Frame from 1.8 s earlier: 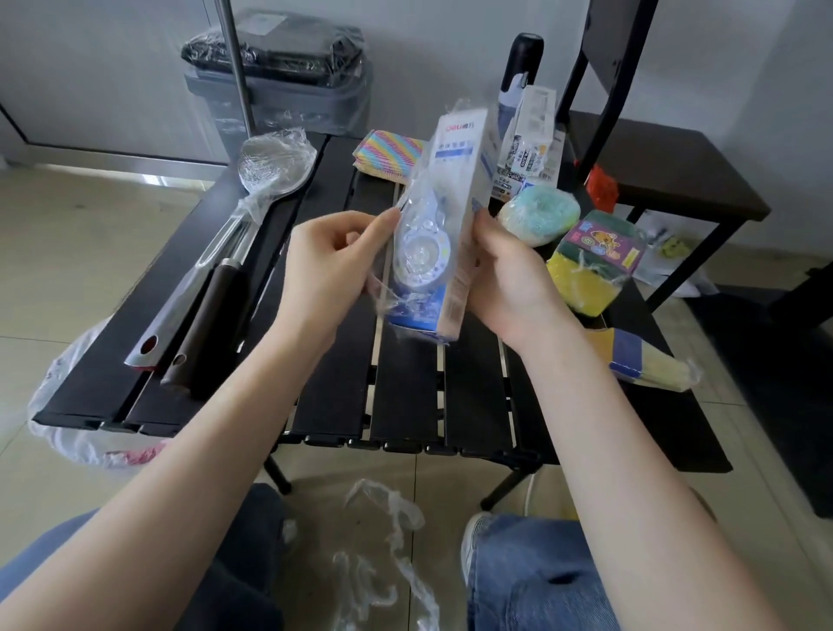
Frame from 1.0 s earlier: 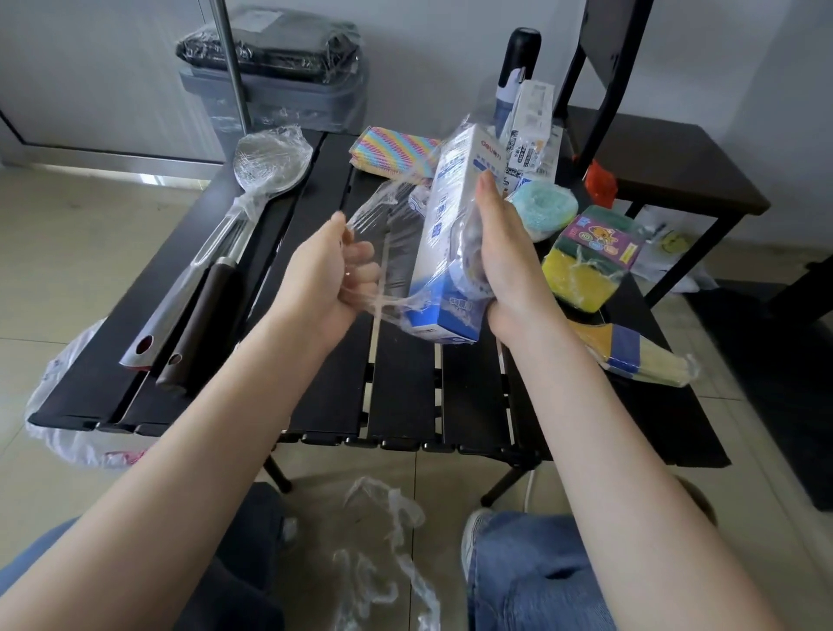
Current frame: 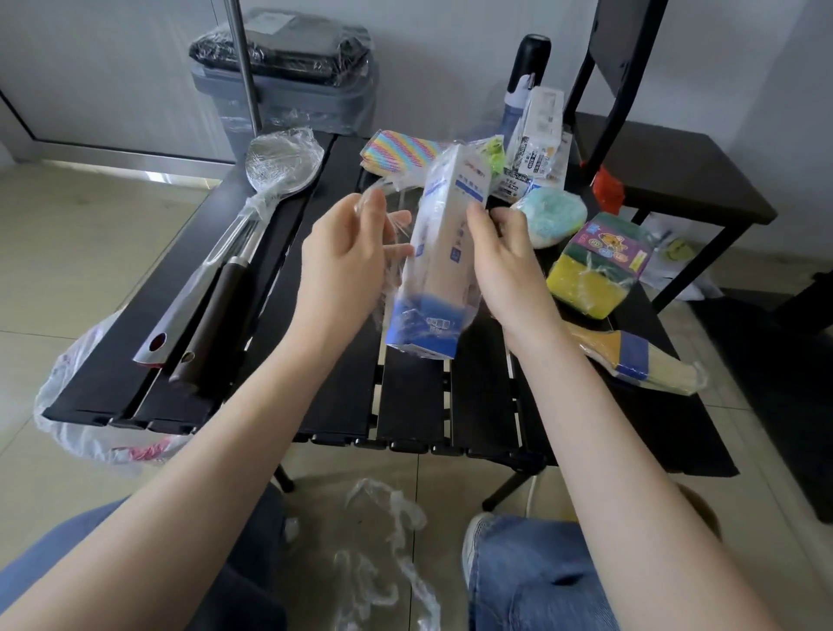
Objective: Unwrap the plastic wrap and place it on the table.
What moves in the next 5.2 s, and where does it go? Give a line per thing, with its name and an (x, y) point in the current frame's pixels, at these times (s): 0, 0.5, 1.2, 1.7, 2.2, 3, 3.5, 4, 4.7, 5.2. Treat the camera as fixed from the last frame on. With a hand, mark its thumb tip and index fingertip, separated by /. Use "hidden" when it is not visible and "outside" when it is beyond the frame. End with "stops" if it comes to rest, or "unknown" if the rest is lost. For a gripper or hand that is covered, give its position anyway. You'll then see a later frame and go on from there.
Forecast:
white and blue pen box with correction tape: (440, 250) (460, 232) (468, 226) (462, 250) (436, 265) (437, 273) (415, 264) (463, 233) (479, 231) (433, 246)
clear plastic wrap: (397, 241) (412, 232) (416, 259) (396, 253) (405, 306) (392, 282) (374, 251) (381, 229) (411, 231) (398, 213)
left hand: (373, 191)/(384, 239) (377, 189)/(399, 238) (411, 202)/(383, 244) (350, 182)/(367, 218) (411, 204)/(371, 253) (396, 181)/(405, 200) (332, 178)/(331, 200) (327, 202)/(347, 179) (398, 190)/(427, 239) (406, 193)/(379, 211)
right hand: (473, 204)/(473, 213) (468, 201)/(485, 179) (476, 189)/(486, 171) (461, 211)/(440, 215) (423, 214)/(413, 213) (426, 228)/(436, 196) (406, 237)/(426, 179) (470, 191)/(439, 195) (493, 195)/(459, 225) (415, 219)/(437, 211)

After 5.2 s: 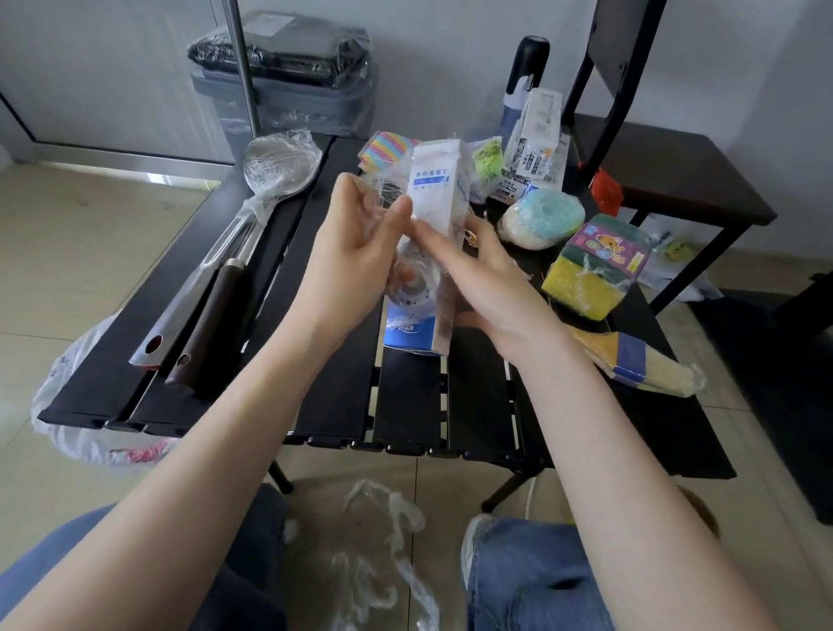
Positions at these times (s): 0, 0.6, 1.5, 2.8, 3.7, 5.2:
white and blue pen box with correction tape: (429, 247) (451, 221) (458, 217) (480, 227) (452, 209) (338, 258)
clear plastic wrap: (394, 215) (397, 221) (403, 239) (401, 230) (350, 242) (287, 247)
left hand: (402, 195)/(375, 213) (408, 202)/(382, 212) (411, 189)/(421, 228) (387, 195)/(401, 193) (349, 225)/(333, 239) (309, 218)/(315, 235)
right hand: (411, 221)/(434, 212) (438, 232)/(464, 193) (488, 220)/(437, 215) (497, 195)/(465, 195) (487, 175)/(437, 167) (358, 226)/(348, 247)

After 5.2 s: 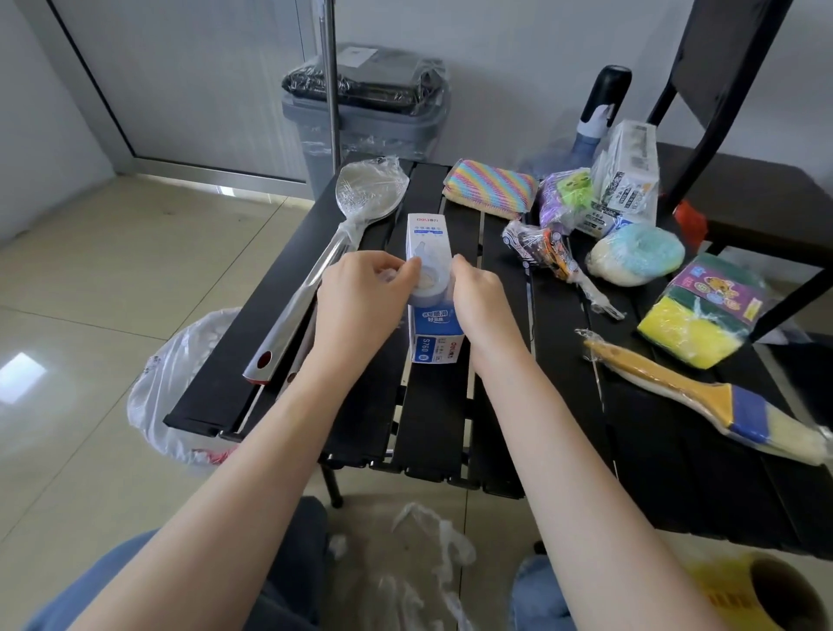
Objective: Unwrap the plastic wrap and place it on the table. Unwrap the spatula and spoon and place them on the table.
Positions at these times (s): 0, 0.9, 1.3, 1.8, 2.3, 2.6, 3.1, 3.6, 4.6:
clear plastic wrap: (388, 273) (152, 268) hidden hidden hidden hidden hidden hidden hidden
plastic-wrapped metal spatula and spoon: (331, 256) (331, 256) (331, 256) (332, 264) (335, 219) (425, 176) (591, 252) (654, 284) (645, 313)
left hand: (413, 247)/(413, 263) (164, 268)/(158, 253) (167, 256)/(162, 238) (346, 320)/(314, 269) (358, 294)/(307, 223) (448, 295)/(411, 206) (545, 185)/(538, 188) (602, 220)/(600, 248) (556, 105)/(553, 116)
right hand: (453, 255)/(438, 274) (192, 273)/(169, 279) (253, 221)/(230, 214) (334, 287)/(353, 256) (329, 241)/(320, 264) (387, 198)/(369, 217) (581, 313)/(558, 338) (692, 341)/(643, 395) (689, 369)/(659, 425)

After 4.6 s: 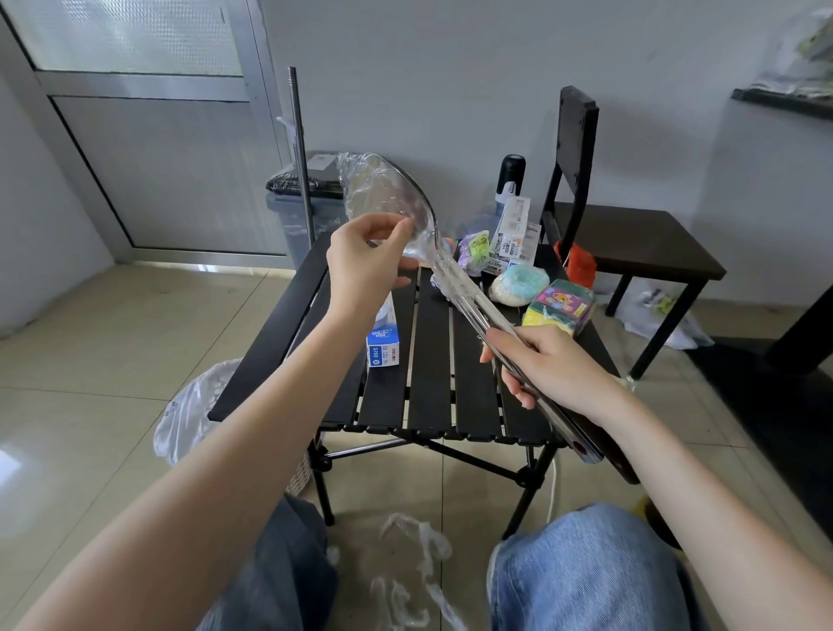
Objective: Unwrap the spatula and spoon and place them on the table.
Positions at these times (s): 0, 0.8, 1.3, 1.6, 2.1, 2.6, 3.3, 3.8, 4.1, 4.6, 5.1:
plastic-wrapped metal spatula and spoon: (476, 310) (493, 314) (484, 317) (483, 311) (491, 316) (492, 309) (500, 295) (503, 294) (499, 309) (497, 314) (493, 316)
left hand: (407, 219)/(409, 223) (362, 209)/(343, 196) (349, 207)/(358, 217) (344, 224)/(340, 241) (330, 200)/(335, 213) (353, 191)/(363, 207) (353, 231)/(334, 220) (356, 229)/(349, 242) (373, 246)/(387, 229) (371, 257)/(378, 254) (357, 240)/(364, 243)
right hand: (487, 331)/(485, 364) (503, 336)/(495, 373) (499, 339)/(498, 380) (500, 329)/(506, 370) (516, 337)/(520, 378) (519, 333)/(523, 365) (524, 319)/(542, 294) (519, 316)/(547, 291) (521, 328)/(546, 301) (519, 336)/(538, 308) (512, 336)/(526, 307)

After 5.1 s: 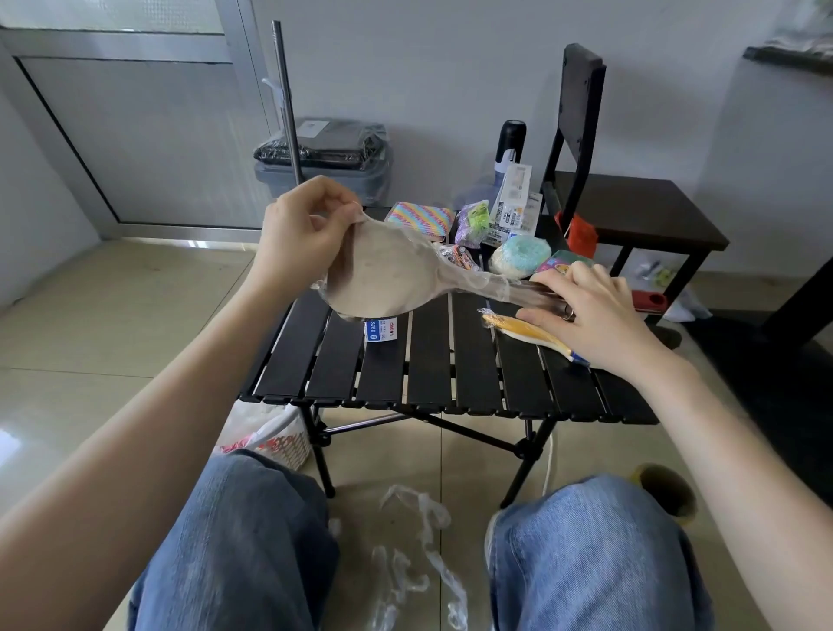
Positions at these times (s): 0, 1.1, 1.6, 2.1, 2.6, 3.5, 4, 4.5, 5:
plastic-wrapped metal spatula and spoon: (497, 286) (488, 280) (488, 284) (474, 281) (473, 286) (483, 306) (476, 282) (462, 284) (465, 270)
left hand: (351, 207)/(359, 210) (371, 239)/(361, 254) (369, 237)/(357, 252) (363, 226)/(354, 206) (362, 213)/(345, 154) (368, 212)/(368, 213) (374, 193)/(365, 201) (386, 217)/(386, 241) (400, 196)/(387, 218)
right hand: (516, 308)/(529, 278) (486, 303)/(528, 286) (482, 301)/(524, 310) (489, 298)/(526, 335) (491, 297)/(511, 343) (490, 306)/(497, 365) (486, 287)/(505, 336) (469, 292)/(493, 338) (461, 278)/(498, 319)

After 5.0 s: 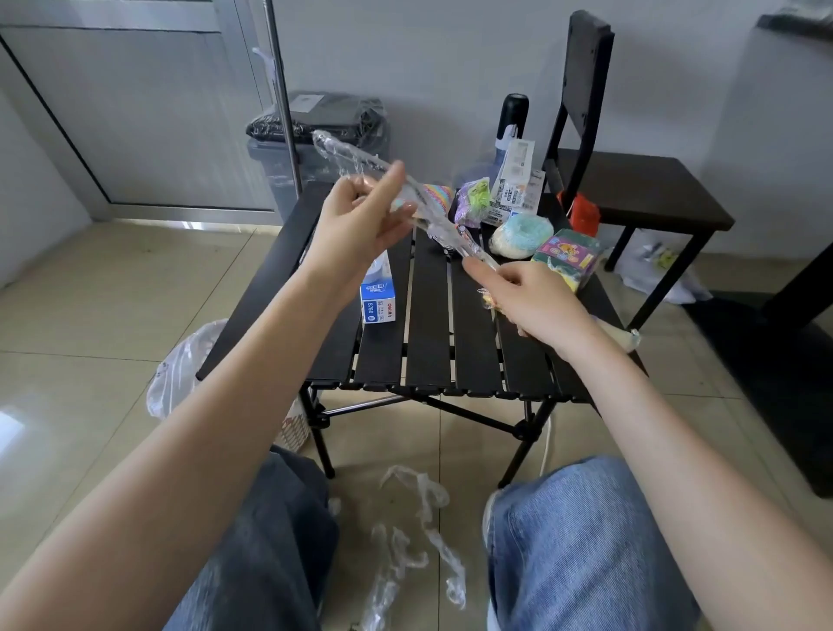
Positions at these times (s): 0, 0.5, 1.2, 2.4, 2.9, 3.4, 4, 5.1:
plastic-wrapped metal spatula and spoon: (466, 247) (467, 336) (486, 335) (517, 340) (514, 339) (505, 334) (530, 344) (516, 356)
left hand: (398, 169)/(385, 192) (423, 269)/(439, 273) (408, 279)/(435, 312) (464, 281)/(472, 314) (438, 257)/(454, 285) (423, 240)/(437, 276) (475, 273)/(462, 285) (450, 259)/(449, 306)
right hand: (462, 256)/(500, 299) (454, 365)/(482, 372) (486, 353)/(470, 374) (490, 326)/(460, 325) (492, 329)/(462, 335) (485, 320)/(458, 313) (494, 320)/(463, 324) (519, 319)/(480, 366)

